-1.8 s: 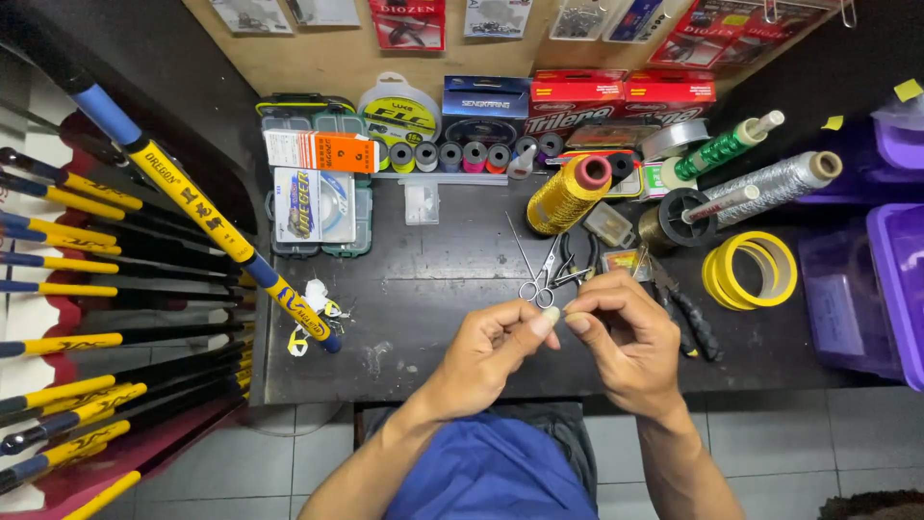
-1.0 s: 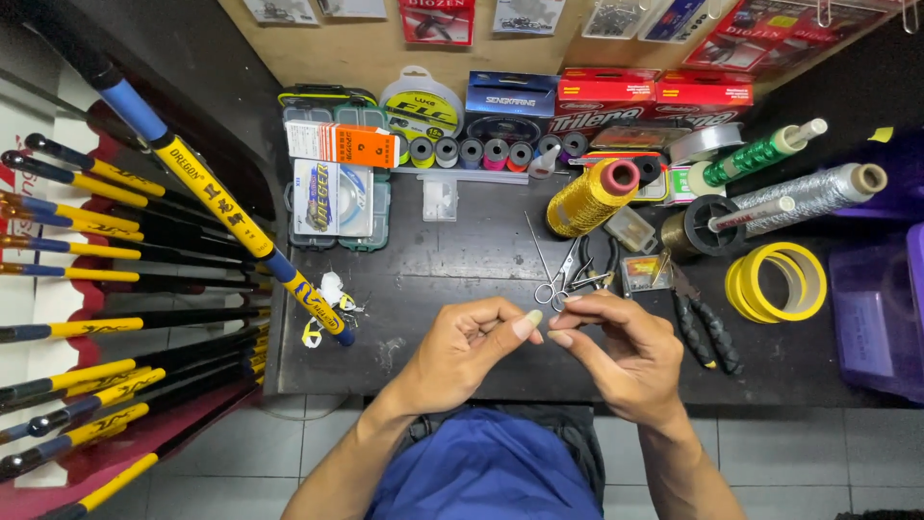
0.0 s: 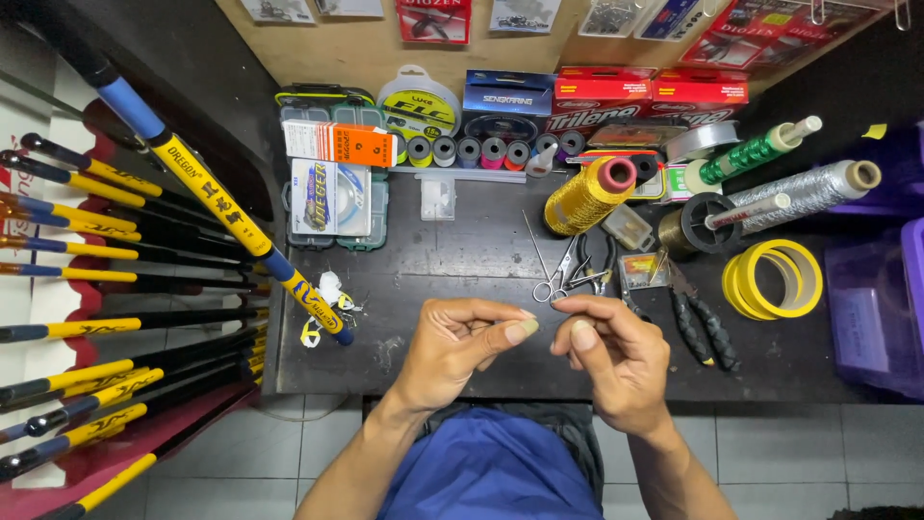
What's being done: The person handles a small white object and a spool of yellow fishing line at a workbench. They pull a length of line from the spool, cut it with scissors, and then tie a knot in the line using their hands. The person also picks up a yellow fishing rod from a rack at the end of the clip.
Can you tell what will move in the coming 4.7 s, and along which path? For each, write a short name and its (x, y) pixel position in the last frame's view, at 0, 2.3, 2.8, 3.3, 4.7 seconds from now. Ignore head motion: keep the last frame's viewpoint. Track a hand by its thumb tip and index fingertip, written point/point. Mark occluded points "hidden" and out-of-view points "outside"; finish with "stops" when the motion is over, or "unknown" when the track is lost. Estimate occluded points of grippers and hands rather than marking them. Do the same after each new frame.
thin clear fishing line: (552, 319) (550, 259) (554, 274) (618, 318) (478, 298)
left hand: (525, 330)/(532, 320) (546, 261)/(553, 252) (545, 268)/(553, 256) (528, 280)/(512, 283) (467, 282)/(453, 311)
right hand: (579, 328)/(559, 306) (676, 472)/(680, 479) (576, 291)/(538, 287) (711, 357)/(692, 378) (741, 432)/(736, 452)

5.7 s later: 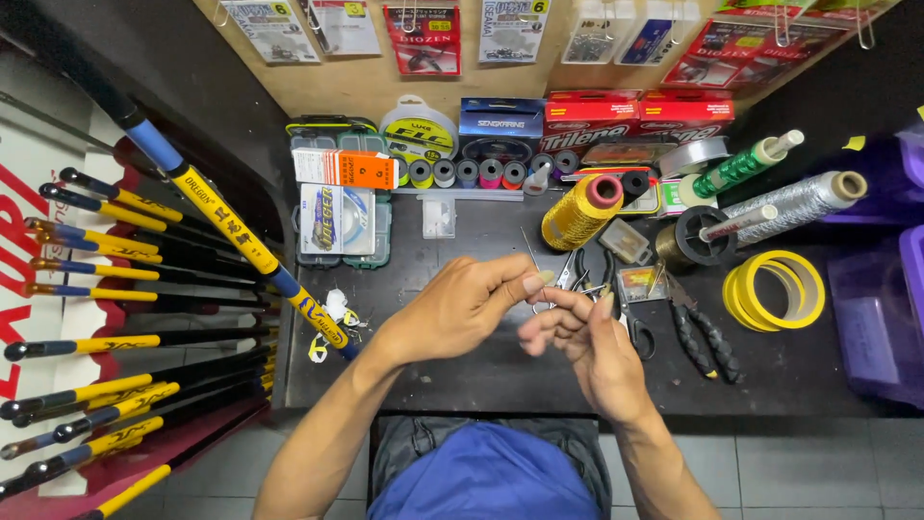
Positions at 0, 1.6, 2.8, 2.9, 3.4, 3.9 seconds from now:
thin clear fishing line: (557, 283) (637, 273) (644, 312) (645, 318) (624, 307) (622, 303)
left hand: (536, 279)/(528, 305) (441, 324)/(428, 346) (456, 312)/(458, 326) (454, 306)/(458, 325) (419, 295)/(427, 313) (418, 297)/(418, 319)
right hand: (601, 304)/(541, 296) (915, 221)/(861, 236) outside outside (874, 379)/(880, 321) (863, 308)/(845, 323)

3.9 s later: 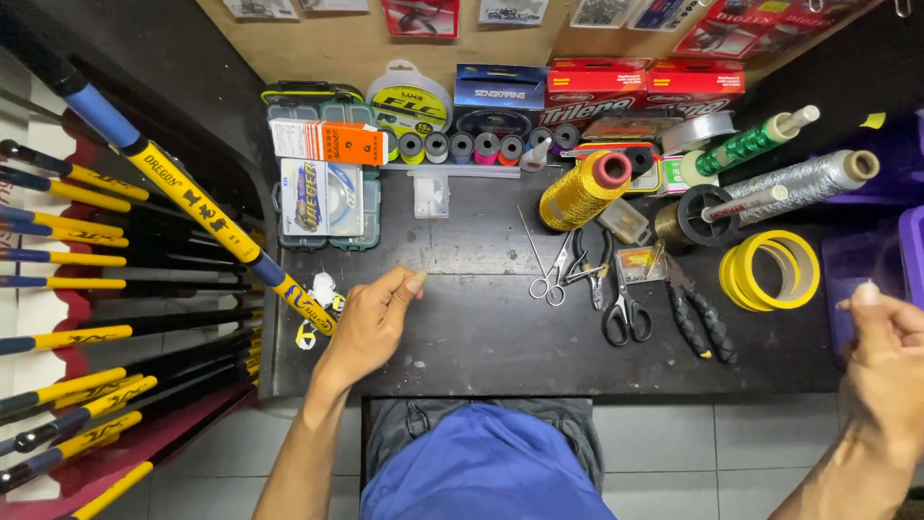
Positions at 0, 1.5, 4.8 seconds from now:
thin clear fishing line: (628, 286) (583, 300) outside
left hand: (417, 282)/(416, 304) (389, 284)/(392, 300) outside
right hand: (868, 290)/(847, 305) (776, 320)/(765, 327) outside

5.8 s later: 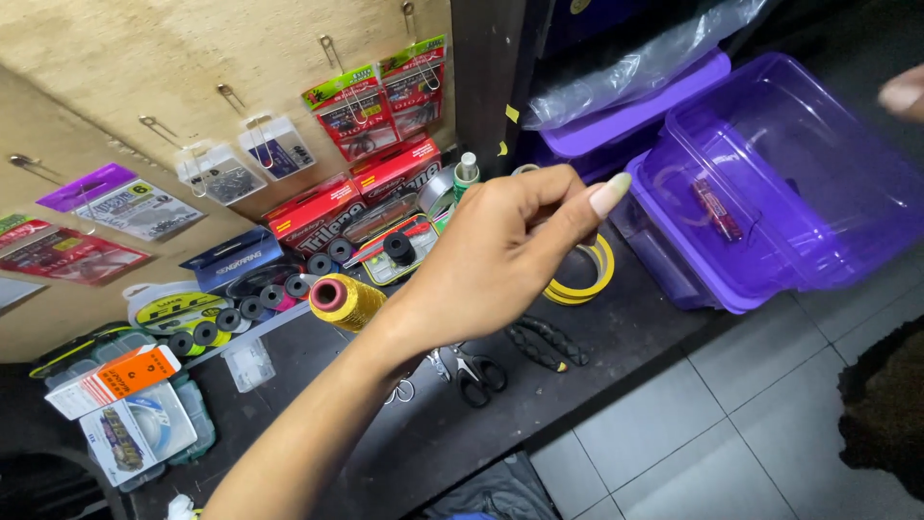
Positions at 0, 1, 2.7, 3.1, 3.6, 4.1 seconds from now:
thin clear fishing line: (640, 173) (626, 245) hidden hidden hidden hidden
left hand: (616, 192)/(548, 248) (605, 259)/(571, 298) (326, 478)/(347, 490) (309, 497)/(324, 508) (293, 384)/(306, 390) (320, 343)/(326, 347)
right hand: (853, 103)/(855, 83) (852, 156)/(849, 131) (645, 297)/(635, 253) (387, 367)/(390, 348) (340, 353)/(365, 289) (340, 340)/(354, 284)

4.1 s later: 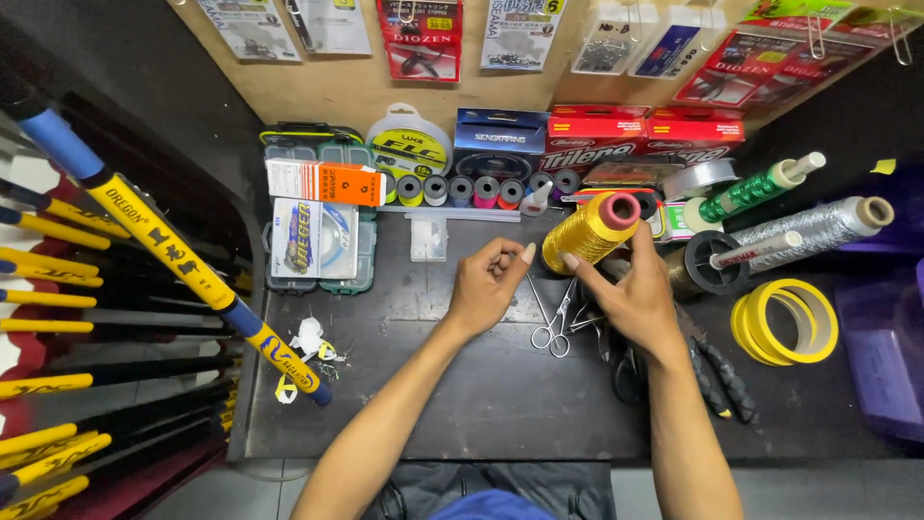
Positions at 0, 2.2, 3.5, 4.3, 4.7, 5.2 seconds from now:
cone spool of yellow thread: (591, 233) (600, 233) (590, 232) (538, 245) (509, 238) (514, 246)
right hand: (569, 262)/(613, 216) (569, 267)/(644, 232) (581, 272)/(617, 254) (555, 280)/(568, 270) (529, 262)/(536, 259) (536, 272)/(541, 268)

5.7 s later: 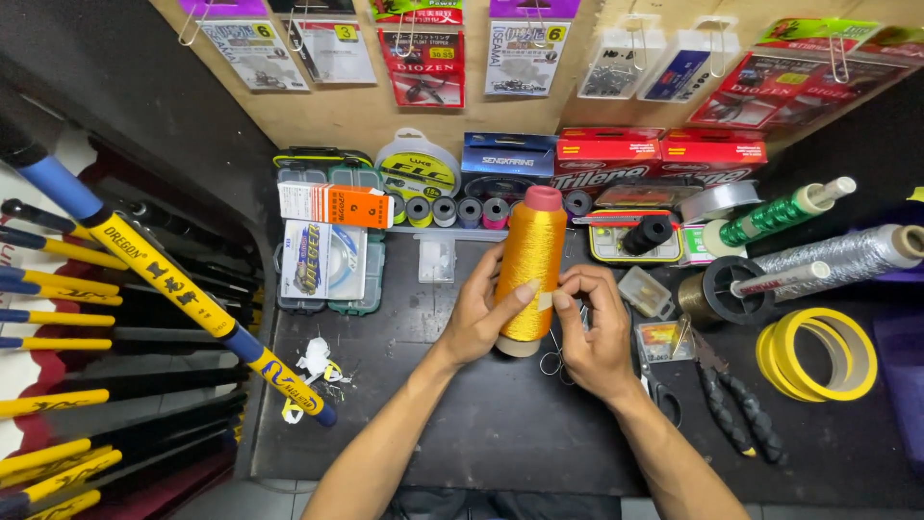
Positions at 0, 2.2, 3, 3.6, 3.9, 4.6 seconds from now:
cone spool of yellow thread: (530, 269) (530, 268) (560, 267) (583, 261) (600, 253) (587, 262)
left hand: (532, 289)/(524, 236) (541, 304)/(511, 239) (573, 309)/(538, 236) (592, 305)/(567, 232) (607, 301)/(586, 224) (597, 313)/(570, 224)
right hand: (561, 289)/(562, 293) (889, 218)/(923, 214) (580, 298)/(577, 300) (597, 291)/(598, 296) (616, 284)/(616, 288) (619, 269)/(624, 271)

